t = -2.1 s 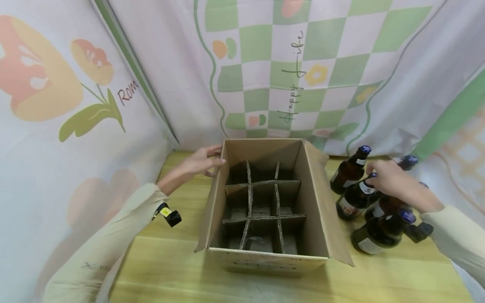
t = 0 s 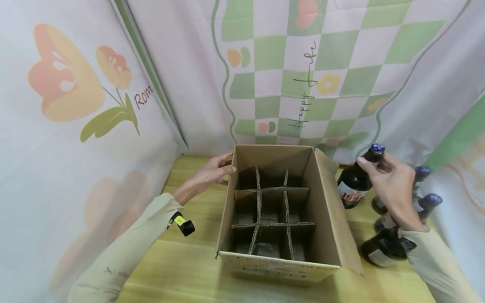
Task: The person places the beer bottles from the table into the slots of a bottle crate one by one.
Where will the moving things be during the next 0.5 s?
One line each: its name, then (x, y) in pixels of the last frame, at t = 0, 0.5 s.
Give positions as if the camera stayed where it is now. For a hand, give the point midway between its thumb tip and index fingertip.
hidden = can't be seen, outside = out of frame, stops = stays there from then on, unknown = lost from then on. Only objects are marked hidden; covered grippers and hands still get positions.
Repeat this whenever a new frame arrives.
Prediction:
brown beer bottle with blue cap: (358, 179) (369, 147)
right hand: (373, 161) (392, 120)

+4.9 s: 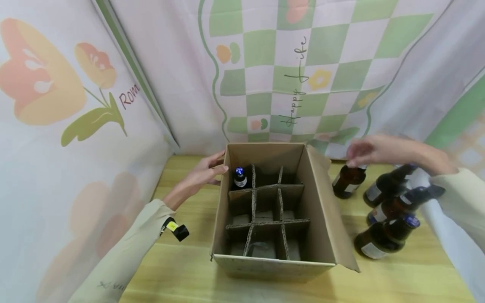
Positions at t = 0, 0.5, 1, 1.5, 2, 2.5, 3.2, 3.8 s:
brown beer bottle with blue cap: (386, 237) (374, 224) (364, 214) (354, 198) (351, 196) (355, 197) (375, 172) (363, 138)

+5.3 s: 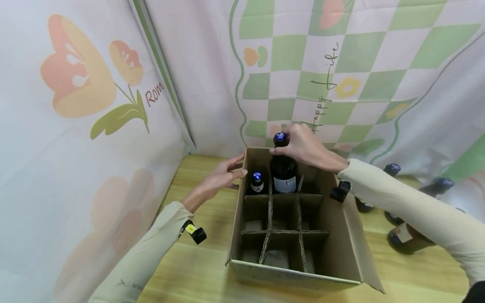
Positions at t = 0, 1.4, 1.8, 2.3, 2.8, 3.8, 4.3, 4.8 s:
brown beer bottle with blue cap: (283, 167) (287, 181) stops
brown beer bottle with blue cap: (374, 191) (374, 191) (374, 191) (374, 191) (374, 191) (373, 190) (369, 188) (365, 185)
right hand: (287, 149) (291, 163) (298, 160) (326, 146) (368, 146) (399, 165) (393, 166) (383, 167)

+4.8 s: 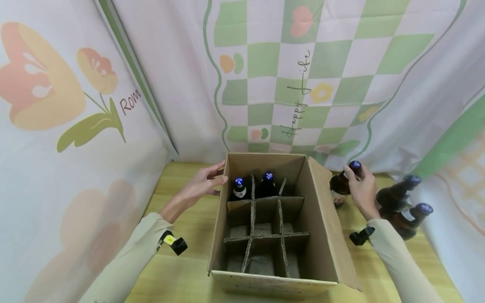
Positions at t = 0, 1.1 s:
brown beer bottle with blue cap: (343, 185) (353, 170)
right hand: (358, 167) (375, 142)

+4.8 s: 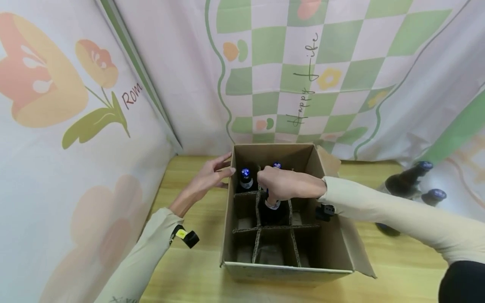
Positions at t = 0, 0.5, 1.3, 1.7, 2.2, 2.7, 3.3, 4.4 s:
brown beer bottle with blue cap: (398, 225) (398, 225) (398, 225) (398, 225) (398, 225) (398, 225) (398, 225) (367, 188)
right hand: (282, 192) (286, 196) (286, 193) (290, 179) (317, 156) (358, 148) (442, 168) (376, 173)

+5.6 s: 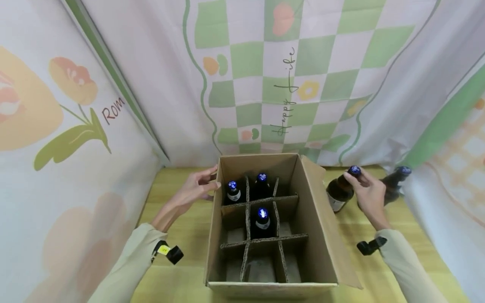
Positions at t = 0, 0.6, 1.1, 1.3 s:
brown beer bottle with blue cap: (342, 190) (361, 171) (354, 151) (317, 167)
right hand: (360, 171) (385, 144) (374, 111) (342, 121)

